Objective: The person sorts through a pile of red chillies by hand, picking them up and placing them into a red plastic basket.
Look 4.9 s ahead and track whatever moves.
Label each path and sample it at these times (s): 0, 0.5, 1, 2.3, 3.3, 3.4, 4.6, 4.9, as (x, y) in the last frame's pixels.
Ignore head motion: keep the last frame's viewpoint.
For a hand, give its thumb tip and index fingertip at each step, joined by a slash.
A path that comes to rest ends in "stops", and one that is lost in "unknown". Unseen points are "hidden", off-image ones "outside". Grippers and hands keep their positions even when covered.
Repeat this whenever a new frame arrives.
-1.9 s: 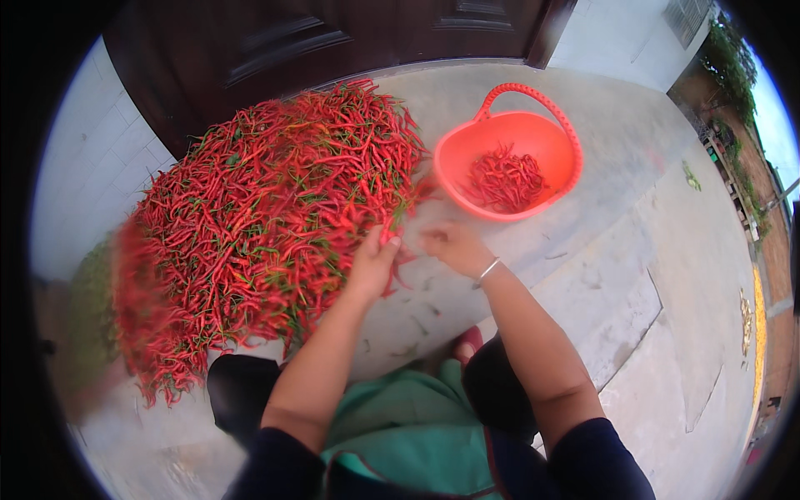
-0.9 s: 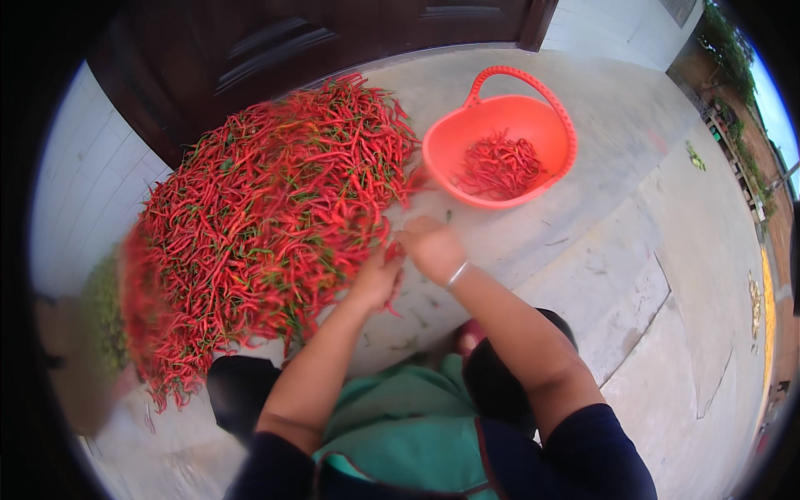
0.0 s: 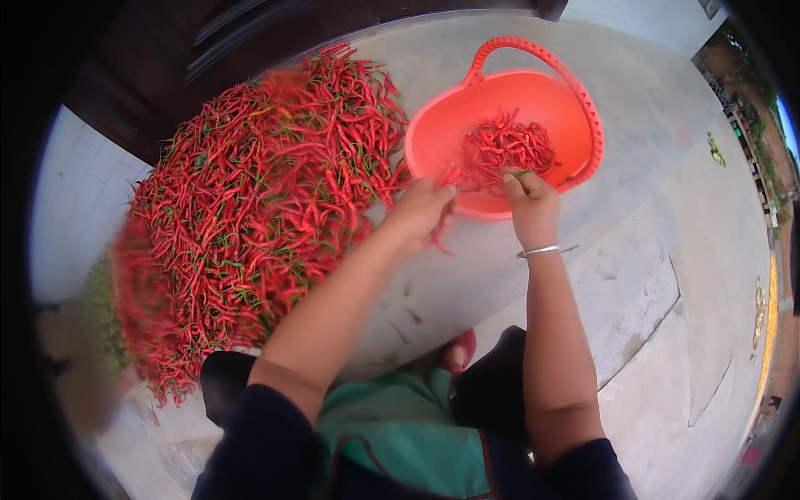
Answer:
handful of red chillies: hidden hidden hidden (310, 226) (286, 278) (293, 290) (293, 310) (293, 324)
left hand: (460, 184)/(464, 188) (351, 247)/(353, 242) (334, 294)/(337, 267) (233, 269)/(227, 259) (263, 284)/(266, 278) (261, 283)/(261, 275) (286, 303)/(301, 294) (296, 317)/(307, 312)
right hand: (504, 180)/(506, 180) (420, 320)/(418, 316) (379, 262)/(375, 255) (295, 256)/(299, 256) (287, 300)/(300, 300) (291, 303)/(307, 310) (299, 269)/(297, 274) (297, 278)/(293, 281)

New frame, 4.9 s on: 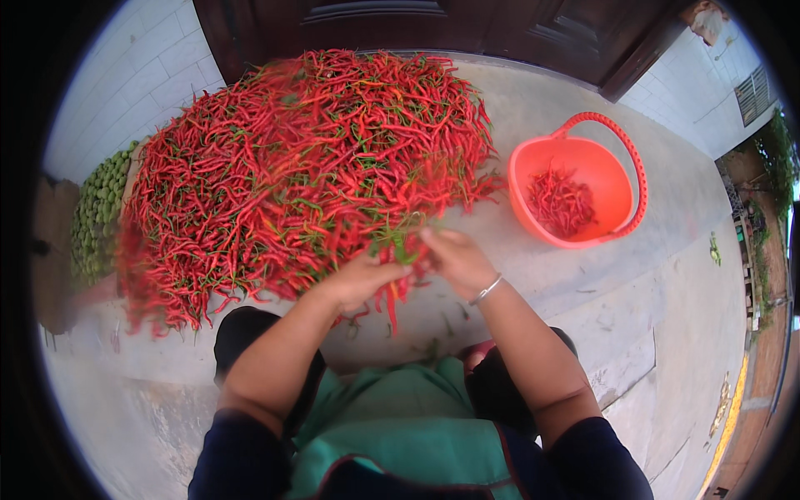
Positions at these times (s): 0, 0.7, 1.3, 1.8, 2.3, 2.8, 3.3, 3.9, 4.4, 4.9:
handful of red chillies: (395, 275) (393, 289) (396, 284) (401, 292) (393, 303) (470, 229) hidden hidden hidden hidden
green chilli stems and leaves: (400, 244) (411, 274) (422, 240) (418, 243) (473, 251) (522, 259) (545, 256) (450, 272) (425, 289) (435, 353)
left hand: (405, 268)/(412, 268) (417, 280)/(417, 282) (417, 276)/(412, 278) (423, 281)/(419, 288) (422, 292)/(419, 300) (487, 208)/(488, 210) (536, 247)/(534, 243) (455, 267)/(459, 269) (424, 291)/(422, 285) (406, 294)/(407, 293)
right hand: (425, 232)/(408, 236) (410, 253)/(414, 265) (418, 250)/(419, 256) (421, 249)/(415, 242) (407, 262)/(402, 261) (542, 224)/(529, 226) (566, 223)/(555, 217) (465, 263)/(459, 262) (441, 265)/(438, 279) (446, 358)/(447, 357)

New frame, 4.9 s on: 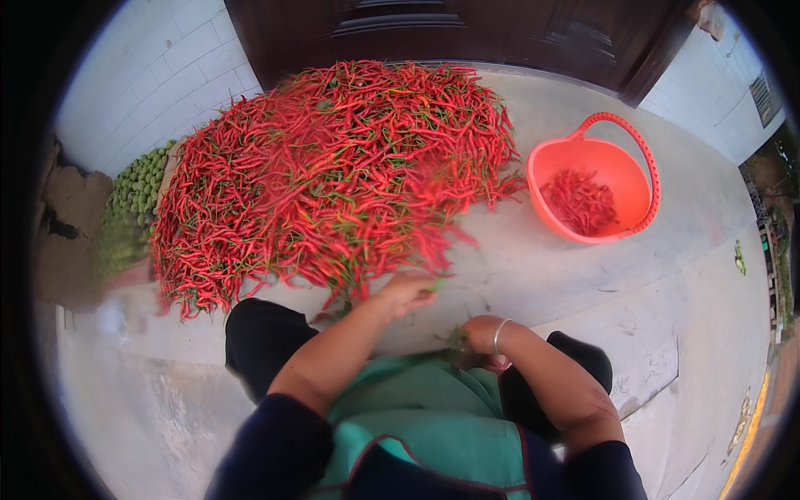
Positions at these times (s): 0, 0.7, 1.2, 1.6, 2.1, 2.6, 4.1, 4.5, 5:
green chilli stems and leaves: (458, 340) (349, 317) hidden hidden hidden hidden hidden hidden hidden
handful of red chillies: hidden hidden hidden (361, 298) (362, 295) (395, 298) (408, 299) (459, 239) (421, 217)
left hand: (433, 281)/(434, 280) (206, 342)/(209, 340) (301, 241)/(304, 236) (340, 299)/(333, 295) (361, 307)/(360, 303) (384, 320)/(388, 314) (419, 293)/(418, 295) (459, 246)/(457, 243) (440, 209)/(440, 206)
right hand: (467, 345)/(468, 345) (365, 331)/(366, 330) (447, 370)/(447, 368) (403, 306)/(396, 298) (400, 290)/(401, 298) (412, 284)/(403, 282) (437, 330)/(438, 326) (482, 260)/(487, 256) (487, 238)/(485, 241)

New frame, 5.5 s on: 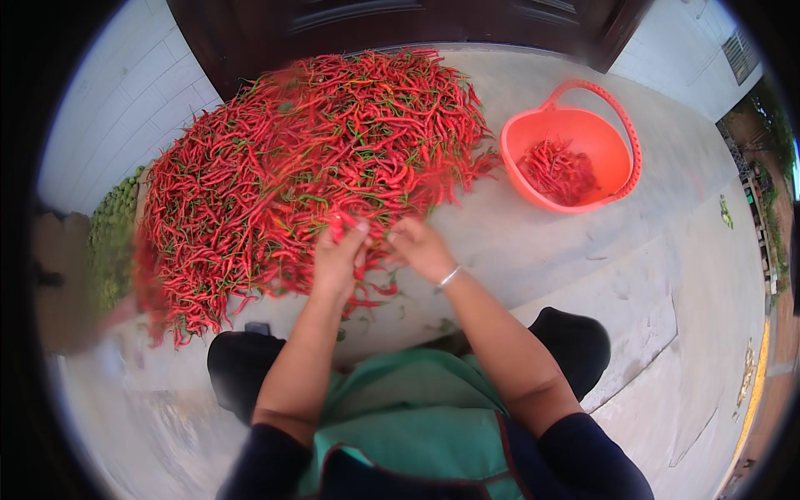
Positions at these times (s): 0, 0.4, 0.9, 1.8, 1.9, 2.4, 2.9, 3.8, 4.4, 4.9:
red plastic basket: (568, 157) (568, 157) (568, 157) (568, 157) (568, 157) (568, 157) (554, 169) (539, 199) stops
handful of red chillies: (348, 237) (354, 230) (387, 243) (425, 272) (484, 210) hidden hidden hidden hidden hidden
curved red chilli: hidden hidden hidden (465, 243) (465, 243) (457, 247) (439, 240) (438, 247) hidden hidden
handful of red chillies: hidden hidden hidden hidden hidden hidden hidden hidden (406, 243) (417, 231)
left hand: (362, 223)/(362, 223) (365, 227)/(368, 213) (392, 252)/(388, 258) (432, 251)/(432, 253) (486, 179)/(493, 190) (447, 252)/(444, 240) (442, 248)/(436, 247) (423, 236)/(422, 237) (396, 256)/(398, 254) (415, 236)/(422, 240)
right hand: (391, 237)/(391, 237) (394, 239)/(394, 232) (409, 250)/(413, 248) (447, 285)/(447, 287) (473, 251)/(468, 257) (462, 298)/(459, 287) (527, 225)/(529, 219) (465, 240)/(466, 251) (412, 246)/(419, 232) (417, 242)/(426, 233)

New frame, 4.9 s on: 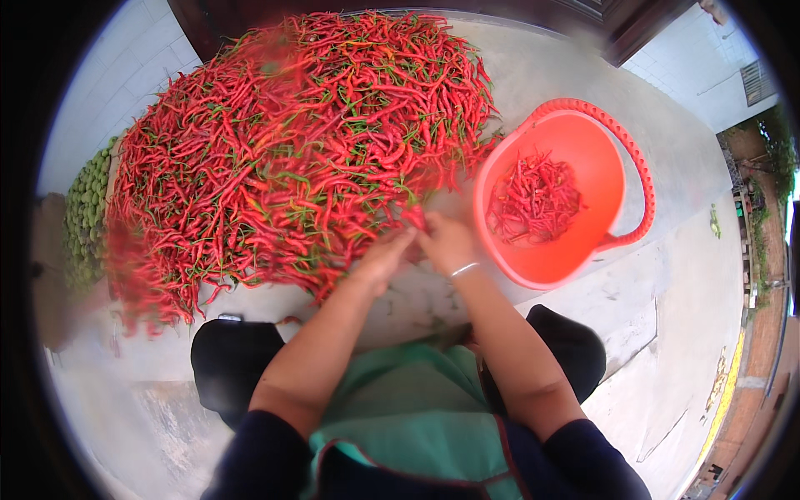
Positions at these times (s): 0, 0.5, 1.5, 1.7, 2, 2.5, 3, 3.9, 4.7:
handful of red chillies: (414, 222) (396, 286) (396, 301) (408, 308) (435, 304) hidden hidden hidden hidden
handful of red chillies: hidden hidden hidden hidden hidden (401, 250) (412, 246) (425, 267) hidden
left hand: (412, 229)/(418, 232) (408, 283)/(407, 266) (413, 284)/(417, 262) (417, 279)/(423, 270) (436, 263)/(449, 269) (389, 237)/(388, 234) (408, 240)/(404, 236) (427, 257)/(425, 252) (492, 192)/(484, 192)
right hand: (414, 236)/(424, 224) (401, 260)/(403, 240) (411, 271)/(402, 263) (420, 276)/(413, 265) (471, 257)/(467, 247) (437, 278)/(429, 266) (422, 260)/(423, 256) (438, 247)/(434, 243) (505, 261)/(501, 255)

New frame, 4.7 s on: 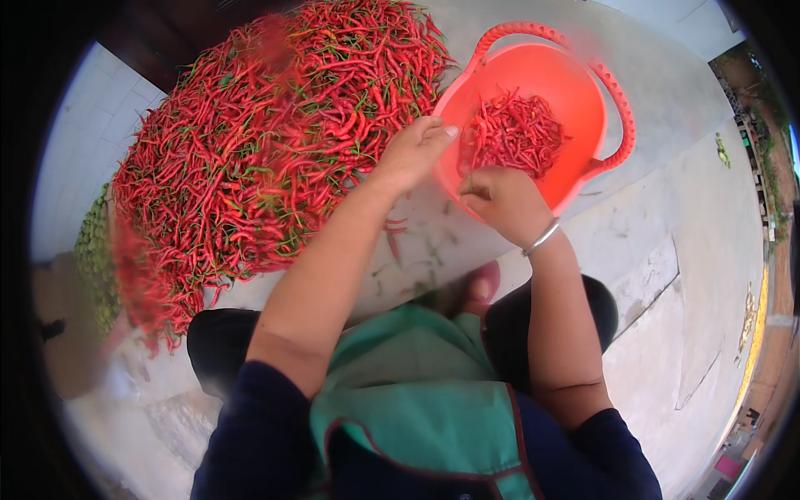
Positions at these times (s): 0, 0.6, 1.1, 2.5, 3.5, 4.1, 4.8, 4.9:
handful of red chillies: hidden hidden (378, 232) (407, 232) (376, 221) (377, 258) (512, 172) hidden
left hand: (441, 135)/(438, 138) (364, 241)/(357, 244) (383, 227)/(386, 227) (426, 217)/(422, 219) (375, 228)/(379, 223) (380, 254)/(387, 262) (511, 153)/(504, 149) (471, 134)/(464, 118)
right hand: (467, 202)/(463, 197) (387, 232)/(393, 223) (391, 224)/(393, 220) (434, 203)/(436, 199) (405, 218)/(404, 212) (377, 242)/(375, 243) (533, 144)/(536, 136) (479, 170)/(480, 159)

